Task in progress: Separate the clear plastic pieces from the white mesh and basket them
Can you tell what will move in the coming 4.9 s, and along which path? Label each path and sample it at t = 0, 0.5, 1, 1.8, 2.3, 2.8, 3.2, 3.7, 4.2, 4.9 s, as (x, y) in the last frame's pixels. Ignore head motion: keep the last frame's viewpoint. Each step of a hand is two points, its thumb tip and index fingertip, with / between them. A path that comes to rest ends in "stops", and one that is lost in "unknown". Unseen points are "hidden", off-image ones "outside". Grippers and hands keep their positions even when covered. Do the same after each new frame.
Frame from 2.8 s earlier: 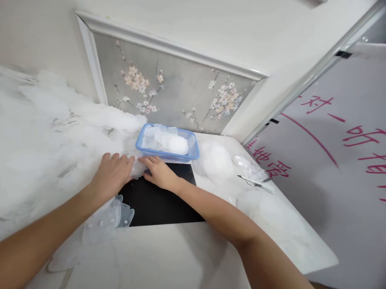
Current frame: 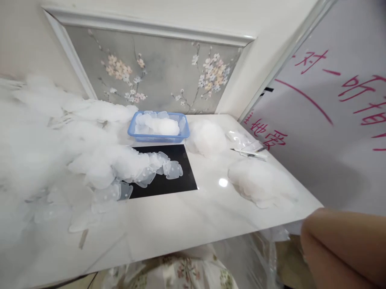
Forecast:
clear plastic piece: (173, 169) (173, 169) (173, 169) (168, 163) (168, 161) (169, 161) (174, 158) (179, 149) (172, 157) (176, 168)
clear plastic piece: hidden hidden hidden (148, 165) (149, 163) (149, 151) (153, 160) (154, 161) (149, 166) (146, 174)

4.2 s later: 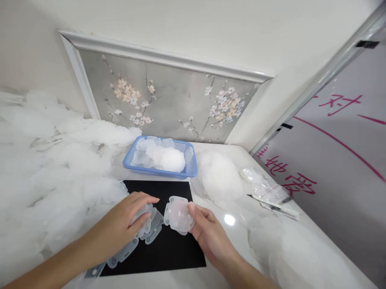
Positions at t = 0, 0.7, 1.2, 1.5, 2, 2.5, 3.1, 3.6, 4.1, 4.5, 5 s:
clear plastic piece: (179, 215) (184, 228) (184, 229) (185, 230) (196, 234) (194, 238) (188, 234) (189, 238) (182, 239) (161, 217) (177, 206)
clear plastic piece: (144, 218) (139, 226) (134, 225) (133, 185) (136, 206) (135, 220) (139, 224) (140, 221) (139, 220) (140, 197) (156, 194)
clear plastic piece: (154, 226) (154, 226) (152, 226) (162, 219) (168, 213) (146, 215) (170, 218) (165, 221) (169, 234) (154, 219) (169, 205)
left hand: (153, 213)/(160, 200) (142, 227)/(139, 227) (131, 214)/(131, 217) (131, 181)/(137, 179) (139, 189)/(148, 184) (141, 191)/(158, 196) (145, 197)/(160, 194) (137, 187)/(159, 191) (132, 183)/(156, 187) (131, 190)/(144, 177) (140, 209)/(129, 212)
right hand: (188, 203)/(175, 210) (175, 223)/(176, 215) (158, 240)/(147, 243) (170, 209)/(173, 217) (178, 203)/(183, 213) (175, 212)/(189, 222) (183, 202)/(181, 211) (174, 206)/(175, 208) (167, 202)/(171, 210) (147, 197)/(143, 199) (164, 186)/(162, 184)

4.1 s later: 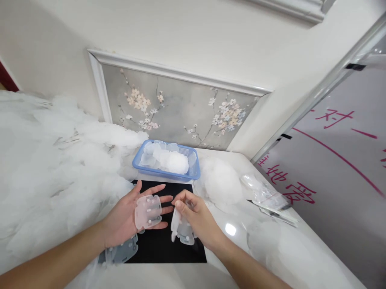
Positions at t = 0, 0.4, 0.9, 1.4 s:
clear plastic piece: (186, 233) (166, 214) (182, 203) hidden
clear plastic piece: (148, 212) (151, 190) (164, 190) hidden
clear plastic piece: (176, 222) (164, 209) (176, 200) hidden
clear plastic piece: hidden hidden (142, 204) (146, 186)
left hand: (144, 178)/(163, 185) (145, 183)/(154, 174) (149, 203)/(139, 205) (149, 179)/(148, 177)
right hand: (174, 196)/(178, 205) (158, 191)/(153, 192) (172, 183)/(169, 182) (167, 148)/(169, 149)

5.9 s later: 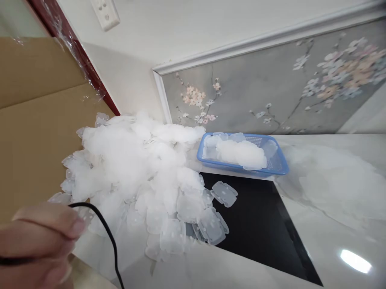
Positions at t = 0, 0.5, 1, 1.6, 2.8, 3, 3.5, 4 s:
clear plastic piece: (224, 193) (224, 193) (224, 193) (219, 183) (215, 186) (218, 188) (218, 181) (218, 184)
clear plastic piece: (211, 226) (211, 226) (211, 226) (226, 228) (245, 198) (253, 192) (248, 193) (245, 197)

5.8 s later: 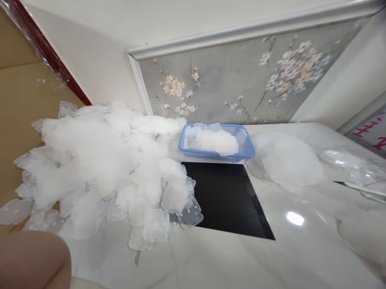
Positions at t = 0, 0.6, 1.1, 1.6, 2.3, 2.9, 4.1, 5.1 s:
small stack of clear plastic pieces: hidden hidden (228, 198) (229, 186) (244, 212) (240, 214) (237, 217) (251, 209)
clear plastic piece: hidden hidden (187, 192) (203, 183) (217, 183) (217, 186) (214, 192) (227, 188)

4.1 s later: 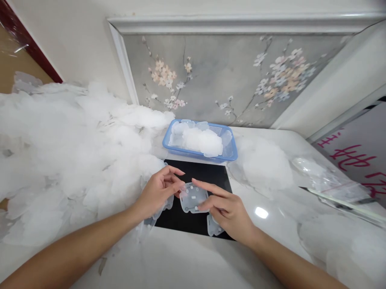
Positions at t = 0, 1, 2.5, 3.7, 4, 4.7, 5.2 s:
small stack of clear plastic pieces: (215, 225) (228, 217) hidden hidden hidden hidden hidden
clear plastic piece: (194, 197) (208, 193) hidden hidden hidden hidden hidden
bunch of clear plastic pieces: hidden (163, 196) (182, 196) (174, 190) stops
clear plastic piece: hidden hidden (202, 179) (206, 178) (207, 178) (219, 205) (227, 198)
clear plastic piece: hidden hidden hidden hidden hidden (197, 181) (203, 176)
left hand: (186, 181)/(184, 177) (163, 202)/(168, 205) (187, 202)/(189, 183) (177, 191)/(177, 180) (180, 184)/(175, 180) (184, 189)/(183, 177) (176, 196)/(182, 175)
right hand: (210, 201)/(199, 214) (205, 180)/(206, 186) (207, 174)/(211, 181) (213, 173)/(208, 178) (212, 180)/(213, 182) (203, 178)/(199, 184) (212, 170)/(208, 175)

